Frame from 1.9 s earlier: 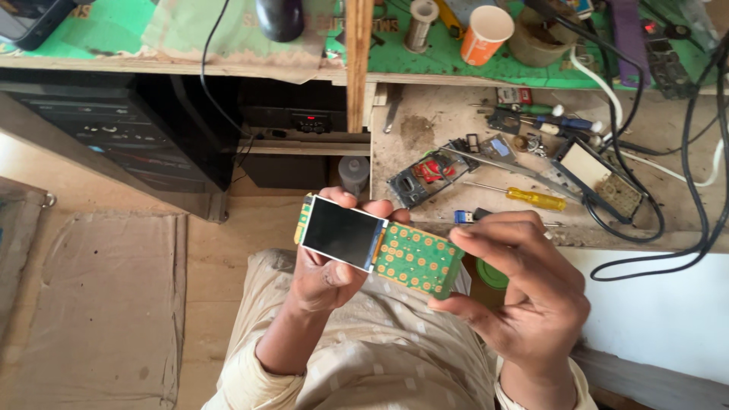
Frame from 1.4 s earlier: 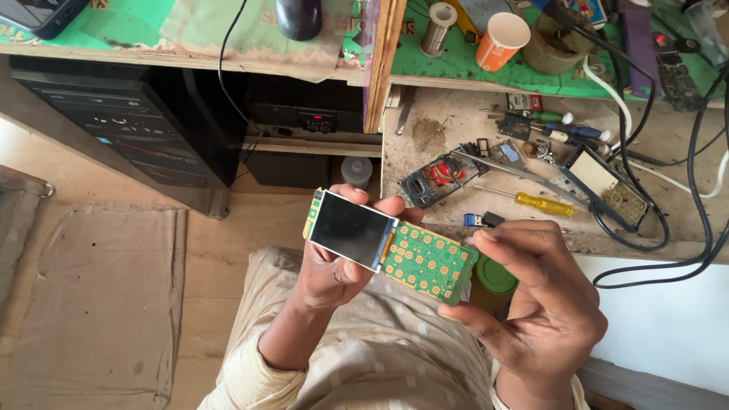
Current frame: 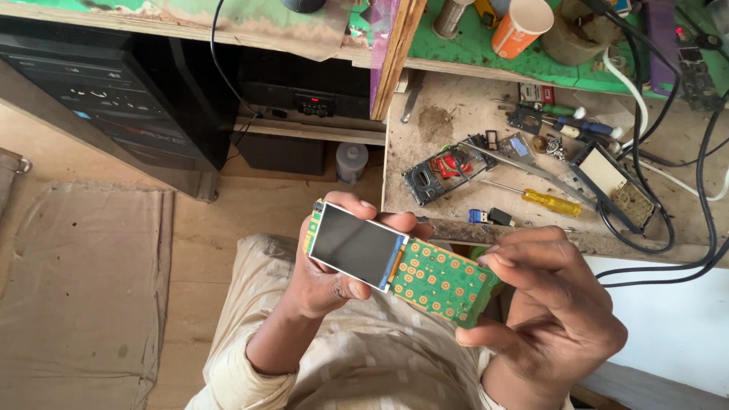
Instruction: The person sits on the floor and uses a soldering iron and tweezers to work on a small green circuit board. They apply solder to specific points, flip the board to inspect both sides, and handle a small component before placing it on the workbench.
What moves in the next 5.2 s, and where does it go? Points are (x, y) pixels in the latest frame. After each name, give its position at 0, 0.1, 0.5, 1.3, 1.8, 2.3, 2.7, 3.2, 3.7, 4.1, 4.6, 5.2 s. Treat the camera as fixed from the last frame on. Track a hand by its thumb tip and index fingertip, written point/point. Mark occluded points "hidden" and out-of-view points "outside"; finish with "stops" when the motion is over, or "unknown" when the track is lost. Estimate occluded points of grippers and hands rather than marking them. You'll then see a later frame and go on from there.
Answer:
green phone circuit board with screen: (400, 264) (399, 265) (397, 270) (405, 261) (399, 264) (400, 238) (386, 222) (374, 222) (304, 248) (285, 256) (293, 243) (314, 271)
left hand: (362, 294)/(369, 209) (361, 296)/(368, 211) (356, 304)/(362, 220) (366, 298)/(372, 214) (367, 300)/(372, 216) (372, 272)/(373, 191) (358, 249)/(362, 177) (330, 229)/(364, 172) (278, 262)/(317, 199) (259, 281)/(292, 210) (244, 270)/(289, 211) (254, 302)/(318, 236)
right hand: (455, 335)/(504, 258) (454, 335)/(505, 259) (454, 339)/(499, 265) (455, 318)/(499, 253) (454, 314)/(497, 247) (458, 281)/(488, 219) (444, 269)/(465, 213) (405, 280)/(440, 230) (307, 295)/(337, 237) (283, 286)/(303, 243) (325, 265)/(326, 230) (356, 242)/(306, 255)

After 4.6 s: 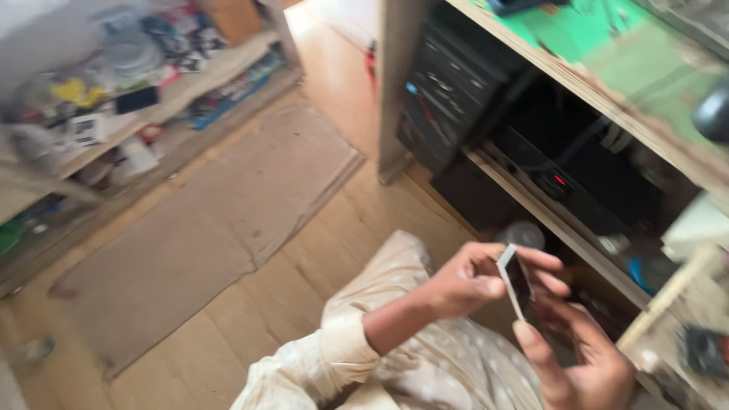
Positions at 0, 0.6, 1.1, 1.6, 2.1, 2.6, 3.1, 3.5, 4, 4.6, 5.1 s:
green phone circuit board with screen: (521, 290) (526, 327) (517, 272) (523, 298) (523, 318) (516, 328) (512, 334) (512, 366) (518, 358) (525, 350) (524, 314)
left hand: (500, 286)/(547, 268) (489, 314)/(558, 307) (485, 257)/(540, 229) (478, 267)/(548, 253) (474, 285)/(548, 273) (469, 297)/(542, 285) (467, 291)/(546, 296) (474, 318)/(560, 340) unknown
right hand: (524, 327)/(537, 299) (575, 337)/(512, 305) (566, 365)/(559, 303) (512, 363)/(590, 336) (510, 389)/(583, 365) outside/(579, 383) outside outside outside outside (547, 398)/(608, 369)

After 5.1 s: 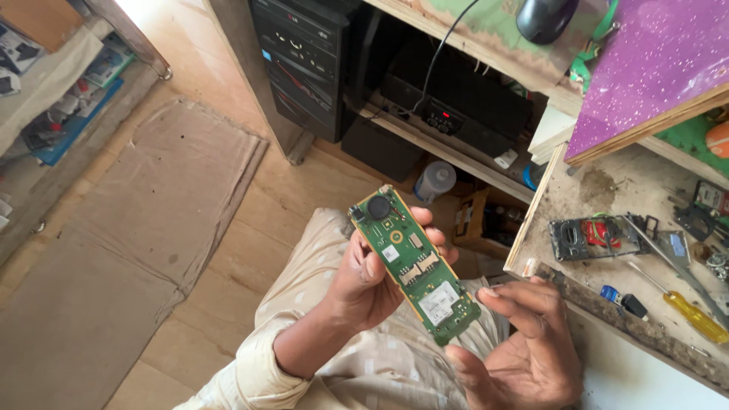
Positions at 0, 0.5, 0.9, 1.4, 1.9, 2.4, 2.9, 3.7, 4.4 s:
green phone circuit board with screen: (413, 265) (421, 268) (448, 276) (464, 280) (464, 280) (466, 288) (466, 298) (471, 292) (470, 287)
left hand: (374, 259)/(424, 210) (382, 269)/(430, 216) (408, 274)/(455, 223) (420, 265)/(473, 221) (417, 262)/(472, 223) (423, 264)/(484, 235) (422, 272)/(492, 248) (434, 268)/(491, 233) (435, 270)/(482, 233)
right hand: (445, 341)/(490, 293) (440, 343)/(490, 290) (477, 358)/(541, 313) (475, 372)/(618, 354) (469, 369)/(604, 357) (460, 381)/(599, 391) (444, 392)/outside (460, 381)/(575, 371) (453, 362)/(491, 330)

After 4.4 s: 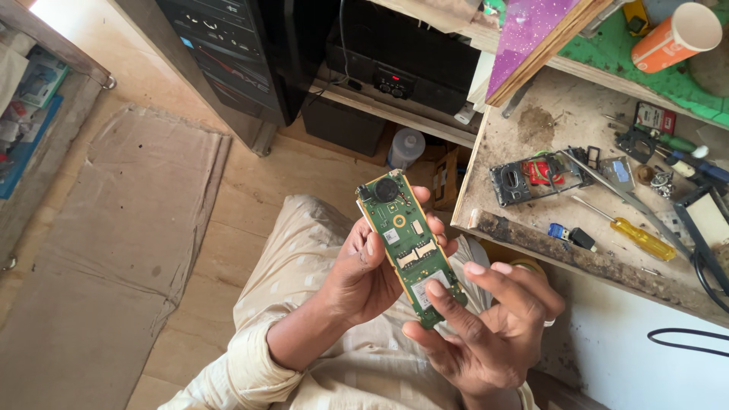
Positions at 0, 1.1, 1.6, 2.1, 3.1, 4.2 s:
green phone circuit board with screen: (411, 248) (414, 265) (418, 264) (419, 259) (414, 241) (433, 235)
left hand: (370, 238)/(422, 192) (377, 264)/(428, 210) (382, 273)/(436, 221) (362, 259)/(440, 202) (376, 250)/(435, 186) (405, 237)/(437, 187)
right hand: (402, 325)/(434, 287) (406, 359)/(491, 302) (407, 323)/(469, 261) (450, 391)/(506, 275) (543, 306)/(480, 290) (443, 300)/(467, 300)

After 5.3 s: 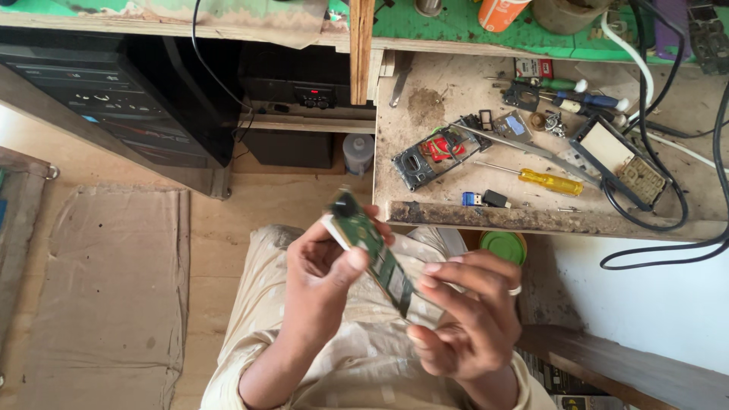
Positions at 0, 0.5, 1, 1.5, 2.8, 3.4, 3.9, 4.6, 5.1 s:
green phone circuit board with screen: (372, 253) (421, 182) (429, 158) (413, 177) stops
tiny dark electronic component: hidden hidden hidden (497, 233) (430, 292) (426, 281) (408, 280) (398, 267) (382, 255)
left hand: (365, 255)/(373, 211) (445, 186)/(405, 173) (440, 164)/(405, 144) (434, 176)/(402, 144) (419, 301)/(423, 283) (413, 288)/(416, 274) (399, 289)/(400, 273) (388, 275)/(386, 259) (376, 261)/(377, 248)
right hand: (411, 329)/(429, 280) (483, 207)/(498, 198) (473, 207)/(482, 197) (503, 245)/(500, 220) (443, 294)/(477, 266) (438, 287)/(446, 271) (422, 283)/(423, 273) (411, 279)/(414, 263) (487, 212)/(494, 204)

